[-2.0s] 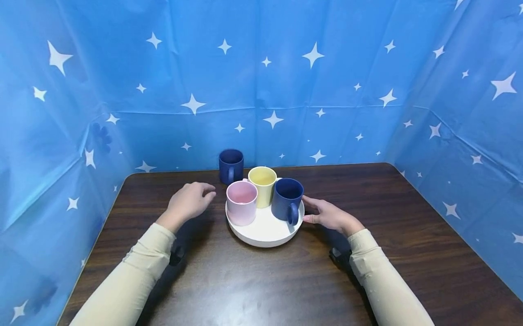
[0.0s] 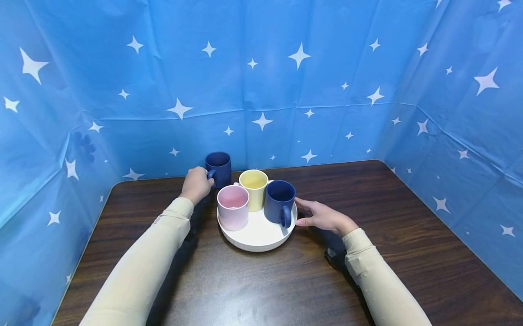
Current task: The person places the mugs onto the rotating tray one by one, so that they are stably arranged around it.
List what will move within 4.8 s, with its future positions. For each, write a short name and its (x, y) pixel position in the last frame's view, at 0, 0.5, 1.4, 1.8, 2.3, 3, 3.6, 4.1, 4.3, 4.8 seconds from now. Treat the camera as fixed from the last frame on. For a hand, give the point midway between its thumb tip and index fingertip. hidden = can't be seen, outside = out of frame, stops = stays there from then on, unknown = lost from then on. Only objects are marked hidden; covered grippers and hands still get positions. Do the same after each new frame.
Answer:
dark blue mug: (218, 169) (209, 170) (185, 162) (183, 164) (184, 169) (200, 175) (222, 190) (246, 206) (252, 212) (263, 219)
left hand: (208, 181) (198, 181) (170, 175) (166, 177) (165, 178) (178, 185) (195, 196) (218, 210) (224, 214) (236, 221)

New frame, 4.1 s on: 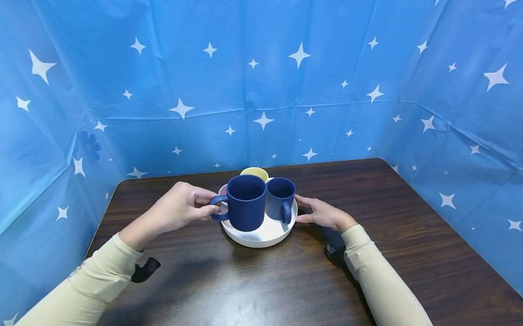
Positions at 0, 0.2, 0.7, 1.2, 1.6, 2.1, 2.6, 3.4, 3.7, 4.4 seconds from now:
dark blue mug: (247, 202) (253, 208) (265, 215) (267, 215) (268, 215) stops
left hand: (219, 206) (226, 210) (238, 217) (243, 217) (244, 217) (244, 220) (245, 222) (221, 202) (226, 198) (231, 202)

